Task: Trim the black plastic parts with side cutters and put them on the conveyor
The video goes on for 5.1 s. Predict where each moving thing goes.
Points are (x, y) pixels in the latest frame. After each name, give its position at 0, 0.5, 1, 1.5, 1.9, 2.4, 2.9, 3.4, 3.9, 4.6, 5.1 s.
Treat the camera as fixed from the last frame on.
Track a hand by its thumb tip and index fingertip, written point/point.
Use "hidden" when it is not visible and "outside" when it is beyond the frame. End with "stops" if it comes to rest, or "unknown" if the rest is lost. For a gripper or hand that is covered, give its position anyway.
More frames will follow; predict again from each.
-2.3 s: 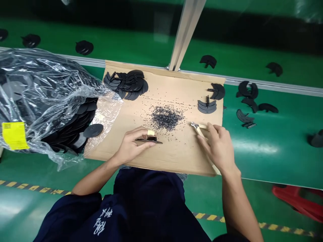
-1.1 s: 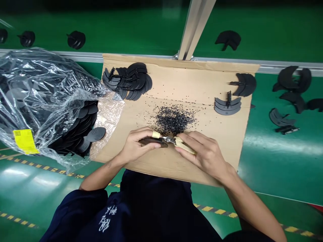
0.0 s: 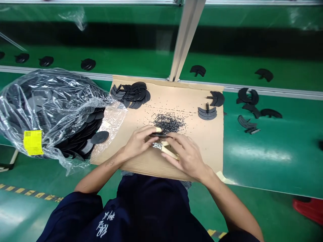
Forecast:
yellow-handled side cutters: (166, 149) (176, 147) (176, 145) (177, 141) (178, 135) (192, 137) (199, 143) (195, 140) stops
round black plastic assembly: (158, 136) (160, 144) (161, 142) (160, 138) (158, 135) (157, 124) (136, 65) (116, 66) stops
curved black plastic part: (198, 70) (198, 70) (198, 70) (198, 70) (198, 70) (198, 70) (198, 70) (190, 67) (212, 49) (146, 153) (163, 160)
flat black oval disc: (100, 137) (100, 137) (100, 137) (100, 137) (100, 137) (100, 137) (100, 137) (100, 137) (102, 132) (155, 140) (150, 155)
left hand: (158, 136)/(161, 131) (157, 142)/(162, 139) (158, 141)/(164, 137) (157, 141)/(165, 134) (156, 137)/(165, 131) (155, 109)/(162, 122) (140, 61)/(138, 62) (110, 108)/(113, 106) (102, 138)/(105, 132) (148, 146)/(154, 141) (146, 149)/(153, 157)
right hand: (163, 152)/(163, 140) (172, 151)/(172, 136) (173, 147)/(171, 134) (174, 142)/(176, 132) (174, 137)/(178, 127) (189, 139)/(190, 128) (200, 146)/(200, 134) (192, 70)/(184, 69) (214, 48)/(211, 43) (153, 149)/(153, 142) (159, 157)/(160, 157)

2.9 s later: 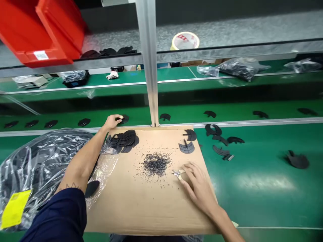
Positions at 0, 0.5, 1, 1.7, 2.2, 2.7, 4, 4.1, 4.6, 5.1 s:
round black plastic assembly: (123, 119) (103, 126) stops
curved black plastic part: (165, 117) (161, 118) (175, 107) (141, 192) (147, 197) (145, 189) (143, 196) (143, 197) (143, 199) (139, 194)
flat black oval disc: (92, 188) (92, 188) (88, 181) (137, 179) (133, 195) (142, 189) hidden hidden hidden hidden
left hand: (126, 116)/(125, 117) (100, 155)/(102, 153) (86, 188)/(90, 180) (131, 186)/(135, 179) (129, 189)/(135, 197) (129, 185)/(140, 179) (143, 201)/(144, 183) (142, 201)/(144, 184) (144, 203)/(145, 189) (141, 194)/(142, 184)
right hand: (182, 179)/(180, 167) (163, 118)/(158, 117) (171, 107)/(169, 105) (136, 188)/(137, 182) (140, 195)/(143, 198) (140, 188)/(141, 186) (146, 196)/(140, 192) (146, 197)/(140, 192) (146, 197)/(142, 193) (150, 198)/(147, 182)

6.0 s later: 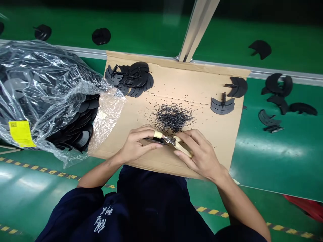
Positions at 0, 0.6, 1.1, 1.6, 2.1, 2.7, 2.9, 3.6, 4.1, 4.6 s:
yellow-handled side cutters: (180, 145) (184, 139) (187, 149) (171, 156) (183, 168) (186, 146) (185, 146) (186, 141) (202, 144) (190, 141)
curved black plastic part: (155, 141) (154, 138) (157, 132) (161, 135) (162, 141) (163, 143) (163, 145) (164, 140) (161, 139) (172, 139)
left hand: (164, 147)/(163, 139) (164, 141)/(165, 131) (164, 132)/(165, 124) (161, 137)/(160, 129) (157, 137)/(166, 135) (165, 144)/(167, 136) (165, 145)/(167, 139) (162, 143)/(172, 135) (156, 139)/(165, 131) (166, 141)/(173, 139)
right hand: (174, 150)/(173, 134) (177, 141)/(176, 130) (180, 150)/(179, 140) (167, 157)/(170, 144) (176, 167)/(176, 152) (178, 154)/(179, 132) (177, 153)/(176, 132) (178, 145)/(182, 129) (194, 144)/(199, 129) (184, 143)/(190, 129)

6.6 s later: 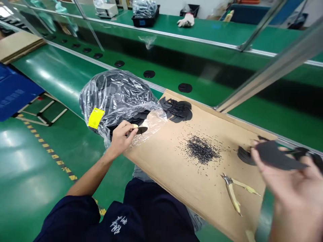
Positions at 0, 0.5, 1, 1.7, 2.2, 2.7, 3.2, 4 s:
curved black plastic part: (277, 156) (201, 175) (207, 175) (203, 174) (203, 174) (205, 175) (207, 176) (207, 182)
flat black oval disc: (140, 130) (194, 159) (195, 169) (195, 170) (194, 170) (196, 171) hidden hidden
left hand: (136, 128)/(137, 128) (188, 165)/(192, 161) (192, 167)/(199, 162) (194, 166)/(189, 158) (195, 166)/(189, 160) (197, 169)/(201, 161) (202, 179)/(206, 165) (200, 185)/(207, 177)
right hand: (301, 152)/(275, 149) (196, 170)/(193, 162) (199, 170)/(194, 166) (199, 173)/(193, 163) (201, 173)/(196, 172) (200, 173)/(197, 177) (201, 177)/(196, 173) (200, 182)/(194, 177)

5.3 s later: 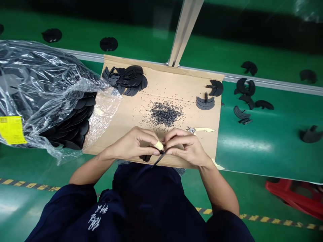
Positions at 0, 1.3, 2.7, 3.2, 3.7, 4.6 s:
yellow-handled side cutters: (199, 132) (184, 131) (180, 131) (170, 143) (181, 129) (184, 127)
curved black plastic part: (158, 158) (153, 132) (159, 120) (160, 126) (160, 133) (160, 133)
left hand: (163, 153)/(163, 153) (161, 133)/(162, 126) (163, 116)/(162, 112) (153, 122)/(163, 120) (160, 127)/(166, 123) (161, 128)/(169, 122)
right hand: (165, 154)/(163, 151) (181, 136)/(177, 125) (174, 133)/(171, 128) (166, 144)/(166, 133) (174, 139)/(175, 120) (176, 133)/(177, 118)

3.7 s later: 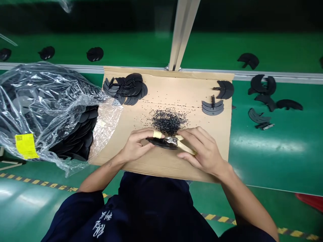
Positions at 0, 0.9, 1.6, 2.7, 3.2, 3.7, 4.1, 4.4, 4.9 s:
yellow-handled side cutters: (182, 144) (185, 140) (200, 135) (202, 138) stops
curved black plastic part: (161, 143) (162, 144) (156, 126) (116, 54) stops
curved black plastic part: (248, 60) (248, 60) (248, 60) (250, 52) (239, 76) (220, 115) (150, 155) (144, 161) (158, 165)
flat black oval disc: hidden hidden hidden hidden (85, 139) (89, 119) (100, 123) (132, 137) (146, 146)
left hand: (159, 140)/(165, 136) (160, 141)/(168, 136) (156, 128)/(162, 123) (112, 82)/(115, 76) (87, 142)/(89, 136) (92, 123)/(96, 127) (94, 130)/(96, 128) (122, 137)/(122, 134) (155, 141)/(158, 142)
right hand: (175, 154)/(176, 132) (177, 147)/(178, 129) (195, 137)/(199, 125) (254, 64)/(239, 63) unknown

